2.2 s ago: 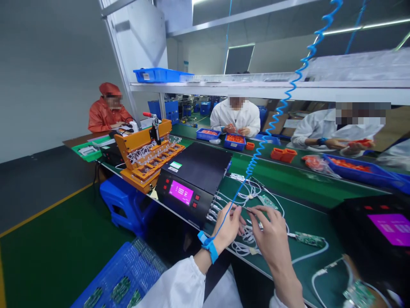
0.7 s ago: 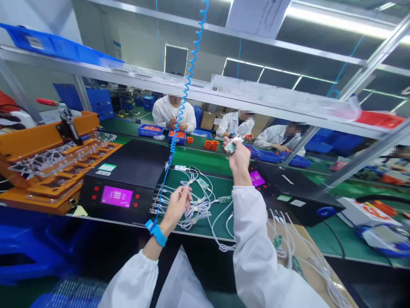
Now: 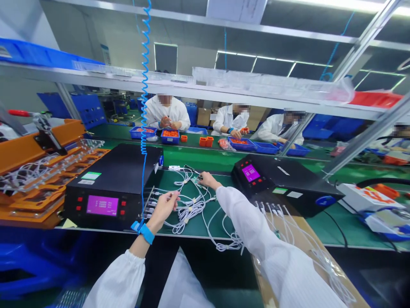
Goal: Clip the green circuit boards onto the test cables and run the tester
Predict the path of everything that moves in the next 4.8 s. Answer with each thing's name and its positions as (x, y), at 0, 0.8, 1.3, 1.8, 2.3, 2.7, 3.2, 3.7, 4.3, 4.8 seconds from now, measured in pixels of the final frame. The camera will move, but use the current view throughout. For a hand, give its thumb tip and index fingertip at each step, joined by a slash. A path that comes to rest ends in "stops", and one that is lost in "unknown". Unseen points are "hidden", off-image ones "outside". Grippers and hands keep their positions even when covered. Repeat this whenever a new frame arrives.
green circuit board: (201, 181) (196, 178) (190, 177) (190, 169) (190, 166) (200, 163) (193, 163) (196, 163) (193, 170) (198, 156)
green circuit board: hidden hidden hidden (188, 164) (196, 162) (200, 161) hidden hidden hidden (198, 154)
left hand: (182, 191)/(180, 196) (192, 176)/(192, 184) (185, 180)/(185, 190) (195, 180)/(195, 184) (192, 179)/(192, 188) (184, 182)/(185, 185) (183, 183)/(185, 186) (189, 178)/(188, 181) (189, 173)/(189, 180) (187, 180)/(187, 186)
right hand: (198, 184)/(200, 181) (192, 180)/(192, 177) (189, 179)/(186, 178) (187, 168)/(189, 170) (190, 164)/(193, 166) (201, 158)/(201, 158) (188, 166)/(192, 165) (195, 166)/(193, 165) (197, 173)/(188, 170) (193, 157)/(190, 158)

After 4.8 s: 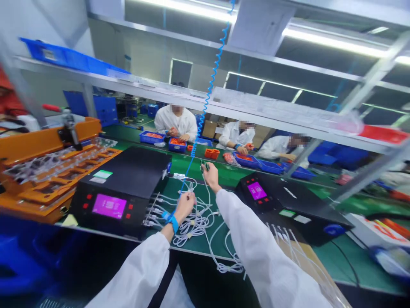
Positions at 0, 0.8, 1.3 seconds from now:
green circuit board: (206, 167) (205, 167) (179, 197)
green circuit board: (205, 165) (207, 165) (175, 189)
left hand: (193, 190)/(192, 196) (200, 196)/(196, 203) (194, 200)/(190, 195)
right hand: (200, 168)/(197, 169) (206, 159)/(210, 167) (169, 192)/(181, 194)

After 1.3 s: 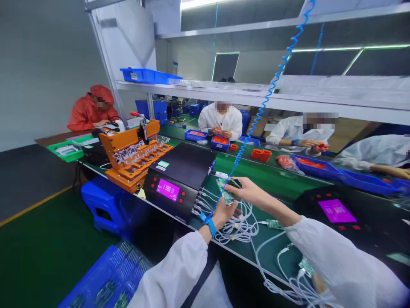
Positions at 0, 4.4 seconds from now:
left hand: (241, 201)/(237, 195) (194, 176)/(191, 173)
right hand: (220, 187)/(231, 192) (142, 295)/(141, 294)

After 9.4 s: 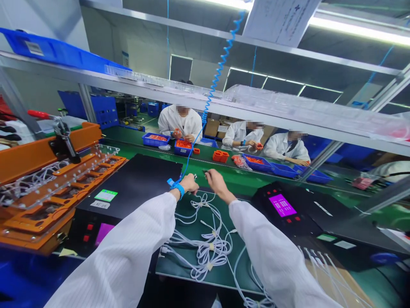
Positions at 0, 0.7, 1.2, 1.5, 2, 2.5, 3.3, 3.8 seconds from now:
green circuit board: hidden (215, 173) (229, 196) (232, 204) stops
green circuit board: (194, 177) (207, 179) (207, 183) (206, 180) (203, 180) (200, 176) (203, 179) (202, 180)
left hand: (198, 188)/(198, 188) (213, 182)/(212, 188) (209, 190)/(208, 193) (211, 186)/(210, 190) (213, 187)/(208, 189) (204, 179)/(204, 178) (207, 171)/(207, 173) (207, 171)/(205, 171)
right hand: (207, 173)/(208, 175) (217, 166)/(216, 171) (225, 180)/(229, 187) (223, 198)/(229, 197) (206, 188)/(205, 189) (207, 185)/(205, 189) stops

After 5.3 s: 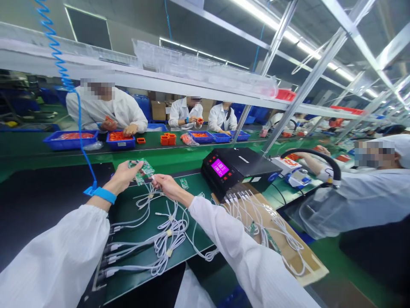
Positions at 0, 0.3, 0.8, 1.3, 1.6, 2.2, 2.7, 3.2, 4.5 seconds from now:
green circuit board: (147, 169) (157, 163) (158, 165) (163, 166) (160, 168) (164, 168) (158, 170) (157, 169) (153, 174)
green circuit board: (137, 175) (141, 183) (141, 183) (141, 180) (141, 186) (141, 185) (142, 183) (142, 183) (137, 183)
left hand: (147, 162)/(143, 165) (149, 178)/(144, 170) (150, 182)/(147, 177) (154, 171)/(151, 176) (164, 173)/(152, 181) (156, 173)/(154, 176) (157, 172)/(154, 172) (158, 171)/(154, 173) (156, 175)/(150, 177)
right hand: (152, 176)/(153, 181) (158, 174)/(159, 174) (154, 175)/(158, 170) (158, 171)/(157, 167) (150, 180)/(155, 171) (160, 169)/(158, 166) (158, 173)/(155, 164) (159, 171)/(155, 164) (153, 176)/(149, 169)

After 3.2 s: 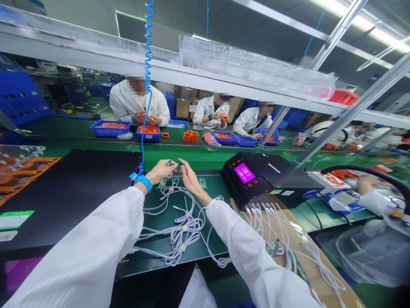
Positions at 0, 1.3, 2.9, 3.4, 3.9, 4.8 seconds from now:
green circuit board: (180, 163) (175, 168) (159, 173) (163, 173) stops
left hand: (181, 166)/(177, 167) (178, 169)/(173, 170) (164, 169)/(164, 164) (167, 167)/(166, 165) (166, 166)/(167, 165) (167, 171)/(169, 165)
right hand: (182, 166)/(178, 159) (176, 170)/(172, 163) (157, 176)/(155, 176) (180, 193)/(179, 189) (176, 192)/(176, 189) (173, 193)/(172, 193)

